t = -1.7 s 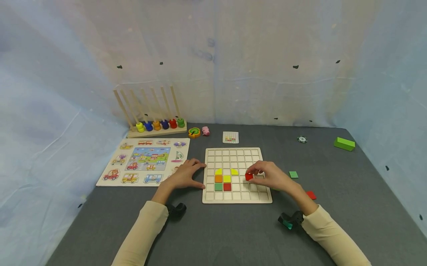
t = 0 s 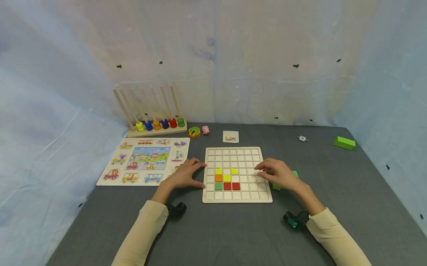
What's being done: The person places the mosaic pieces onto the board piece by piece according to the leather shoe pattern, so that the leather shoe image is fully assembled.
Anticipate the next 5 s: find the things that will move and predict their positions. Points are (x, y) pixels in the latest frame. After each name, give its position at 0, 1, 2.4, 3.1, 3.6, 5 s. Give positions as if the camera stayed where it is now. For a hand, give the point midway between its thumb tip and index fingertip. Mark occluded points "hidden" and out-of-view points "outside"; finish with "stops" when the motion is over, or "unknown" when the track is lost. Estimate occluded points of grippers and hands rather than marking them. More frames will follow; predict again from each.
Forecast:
light green square tile: (276, 187) (276, 185) (246, 187) stops
green square tile: (283, 178) (283, 178) (283, 178) (283, 178) hidden (270, 175)
right hand: (255, 173) (273, 185) (243, 188) (245, 187) (266, 174) (268, 176)

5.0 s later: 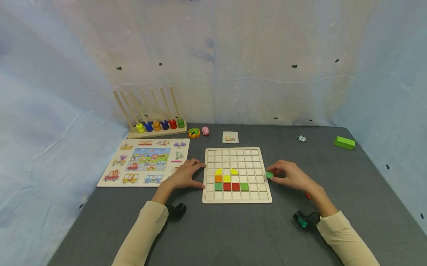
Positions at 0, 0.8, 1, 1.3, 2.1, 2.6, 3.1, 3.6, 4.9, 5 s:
green square tile: (270, 175) (254, 187) stops
green square tile: (293, 174) (293, 174) (293, 174) (293, 174) (293, 174) (293, 174) (286, 173) (258, 173) (234, 178) (234, 178)
right hand: (267, 176) (252, 191) (252, 190) (253, 188) (287, 174) (292, 176) (283, 175) (255, 174) (234, 182) (235, 180)

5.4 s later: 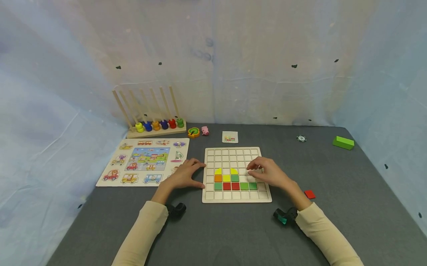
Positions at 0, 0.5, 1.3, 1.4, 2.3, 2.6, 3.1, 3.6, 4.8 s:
red square tile: (310, 194) (310, 194) (310, 194) (310, 194) (305, 192) (288, 183) (255, 177) (244, 180) (243, 178)
right hand: (246, 172) (268, 168) (293, 183) (297, 186) (302, 193) (285, 185) (252, 180) (242, 183) (262, 173)

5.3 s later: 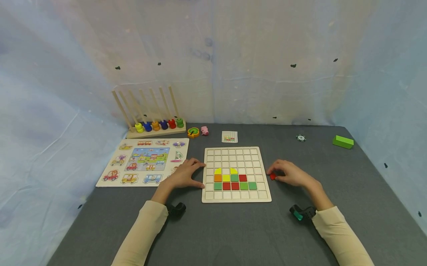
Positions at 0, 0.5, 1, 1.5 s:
red triangular tile: (272, 177) (275, 174) (265, 167) (251, 178)
right hand: (269, 177) (272, 177) (258, 173) (248, 177)

